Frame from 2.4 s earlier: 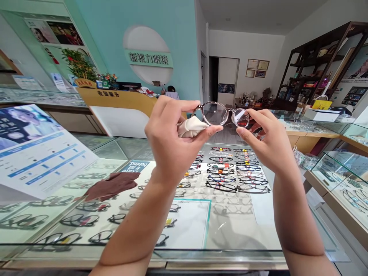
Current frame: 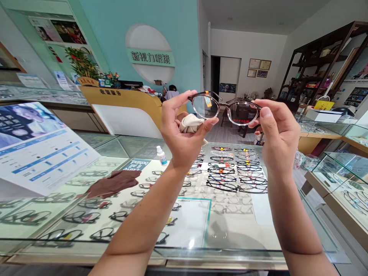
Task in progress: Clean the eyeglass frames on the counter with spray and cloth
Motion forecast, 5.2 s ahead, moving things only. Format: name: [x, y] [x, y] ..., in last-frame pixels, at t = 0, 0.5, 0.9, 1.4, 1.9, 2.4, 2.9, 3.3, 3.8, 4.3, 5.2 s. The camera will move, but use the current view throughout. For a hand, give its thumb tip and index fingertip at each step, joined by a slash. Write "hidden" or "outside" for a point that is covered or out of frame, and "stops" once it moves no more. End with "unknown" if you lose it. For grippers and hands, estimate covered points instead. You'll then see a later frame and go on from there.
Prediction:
round tortoiseshell eyeglasses: [224, 108] [228, 111] [230, 111] [226, 109] [224, 108] [229, 115] [244, 103] [214, 133] [195, 170] [193, 172] [183, 184]
cream cleaning cloth: [191, 123] [194, 124] [194, 124] [189, 125] [195, 133] [200, 154] [205, 138] [170, 144] [173, 148] [183, 163] [178, 157]
left hand: [215, 121]/[190, 91] [222, 124]/[195, 94] [223, 123]/[195, 93] [217, 121]/[198, 95] [211, 111]/[201, 103] [217, 113]/[232, 123] [226, 122]/[223, 128] [181, 141]/[176, 143] [178, 147]/[177, 149] [182, 167]/[186, 168] [189, 162]/[186, 162]
right hand: [263, 110]/[250, 101] [267, 108]/[249, 101] [269, 108]/[251, 103] [262, 110]/[255, 108] [262, 111]/[252, 108] [226, 130]/[223, 111] [234, 122]/[231, 113] [211, 141]/[215, 137] [187, 184]/[189, 181] [185, 186]/[189, 180] [167, 208]/[171, 207]

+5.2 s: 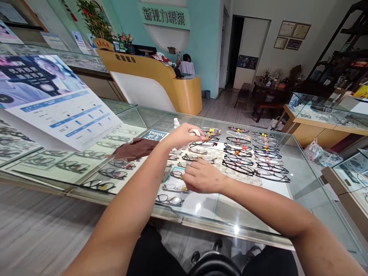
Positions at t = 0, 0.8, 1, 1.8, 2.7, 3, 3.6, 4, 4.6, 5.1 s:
thin metal-rimmed eyeglasses: [204, 141] [204, 137] [203, 136] [199, 123] [210, 128] [213, 130] [211, 131] [205, 111] [224, 123] [249, 125]
cream cleaning cloth: [195, 133] [190, 138] [189, 138] [186, 132] [190, 126] [193, 132] [191, 132] [187, 127] [202, 139] [201, 140]
left hand: [206, 139]/[202, 139] [206, 136]/[201, 136] [204, 135]/[199, 135] [199, 120]/[195, 121] [203, 127]/[199, 129] [209, 131]/[205, 133] [208, 129]/[203, 131] [196, 116]/[194, 120] [216, 127]/[212, 130] [207, 117]/[210, 121]
right hand: [184, 179]/[187, 178] [198, 157]/[198, 140] [196, 158]/[195, 140] [203, 153]/[202, 137] [209, 149]/[209, 133] [206, 151]/[205, 133] [203, 154]/[203, 139] [201, 156]/[200, 143] [207, 136]/[207, 127] [228, 137]/[225, 126]

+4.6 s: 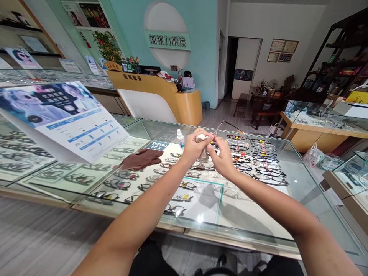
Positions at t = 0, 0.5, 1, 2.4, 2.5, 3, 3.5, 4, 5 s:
thin metal-rimmed eyeglasses: [221, 132] [244, 132] [286, 134] [262, 140] [256, 143] [247, 148] [245, 150] [238, 155] [247, 149]
cream cleaning cloth: [202, 147] [200, 148] [180, 137] [182, 153] stops
small white spray bottle: [181, 138] [181, 138] hidden [221, 137] [220, 145] [224, 149] [225, 150] [225, 155] [231, 156]
left hand: [214, 135]/[211, 138] [206, 127]/[209, 130] [188, 130]/[172, 125] [221, 126]/[222, 136] [215, 125]/[223, 143] [212, 125]/[226, 148] [227, 141]/[228, 149] [227, 141]/[227, 160] [238, 153]/[230, 159]
right hand: [207, 144]/[206, 136] [225, 144]/[223, 134] [271, 143]/[266, 138] [256, 148]/[245, 148] [252, 151]/[242, 153] [245, 155]/[235, 158] [245, 155]/[235, 159] [242, 160]/[230, 166] [250, 151]/[239, 156]

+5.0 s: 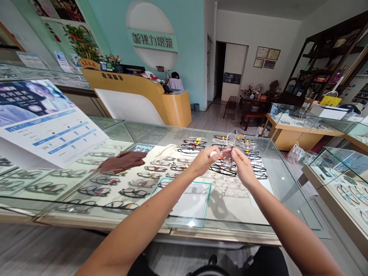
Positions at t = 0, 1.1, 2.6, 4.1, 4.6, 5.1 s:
thin metal-rimmed eyeglasses: [229, 147] [234, 143] [236, 142] [233, 146] [229, 146] [230, 146]
cream cleaning cloth: [165, 152] [165, 152] [198, 148] [213, 155] stops
small white spray bottle: [214, 154] [147, 137] [148, 141] stops
left hand: [221, 151]/[215, 158] [153, 138]/[135, 131] [198, 136]/[199, 138] [212, 147]/[214, 146] [211, 143]/[211, 142] [212, 144]/[211, 143]

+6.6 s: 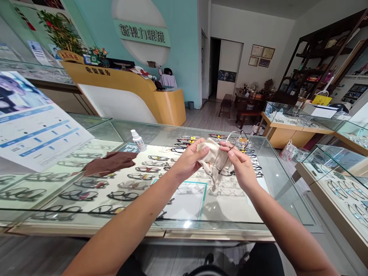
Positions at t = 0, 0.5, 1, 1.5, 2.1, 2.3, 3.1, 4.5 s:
thin metal-rimmed eyeglasses: [231, 146] [235, 144] [227, 146] [227, 140] [253, 79] [250, 82] [246, 90] [223, 106]
cream cleaning cloth: [214, 159] [222, 173] [221, 173] [221, 166] [243, 118] [241, 121] [236, 121] [211, 118]
left hand: [212, 146]/[206, 148] [216, 151]/[215, 158] [225, 164]/[223, 167] [229, 160]/[227, 157] [250, 99]/[249, 110] [252, 114]/[250, 112] [245, 116]/[246, 112] [213, 78]/[221, 94]
right hand: [228, 150]/[217, 152] [229, 151]/[221, 160] [223, 154]/[214, 160] [226, 147]/[216, 147] [256, 85]/[232, 93] [255, 87]/[237, 97] [250, 91]/[235, 99] [222, 110]/[218, 121]

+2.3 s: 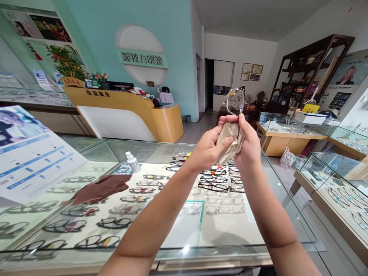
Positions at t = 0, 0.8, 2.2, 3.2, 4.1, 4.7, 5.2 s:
thin metal-rimmed eyeglasses: [235, 106] [233, 111] [212, 127] [214, 125] [217, 124] [214, 125] [213, 127]
cream cleaning cloth: [229, 140] [226, 140] [203, 137] [208, 135] [211, 137] [209, 140] [207, 145]
left hand: [239, 135]/[238, 130] [233, 136]/[236, 129] [202, 103]/[211, 114] [219, 128]/[213, 125] [216, 124]/[212, 127] [212, 122]/[210, 128] [216, 113]/[212, 129]
right hand: [240, 110]/[225, 118] [236, 112]/[224, 118] [212, 130]/[209, 140] [214, 128]/[213, 141] [219, 128]/[216, 143] [217, 129]/[216, 145] [215, 132]/[215, 148]

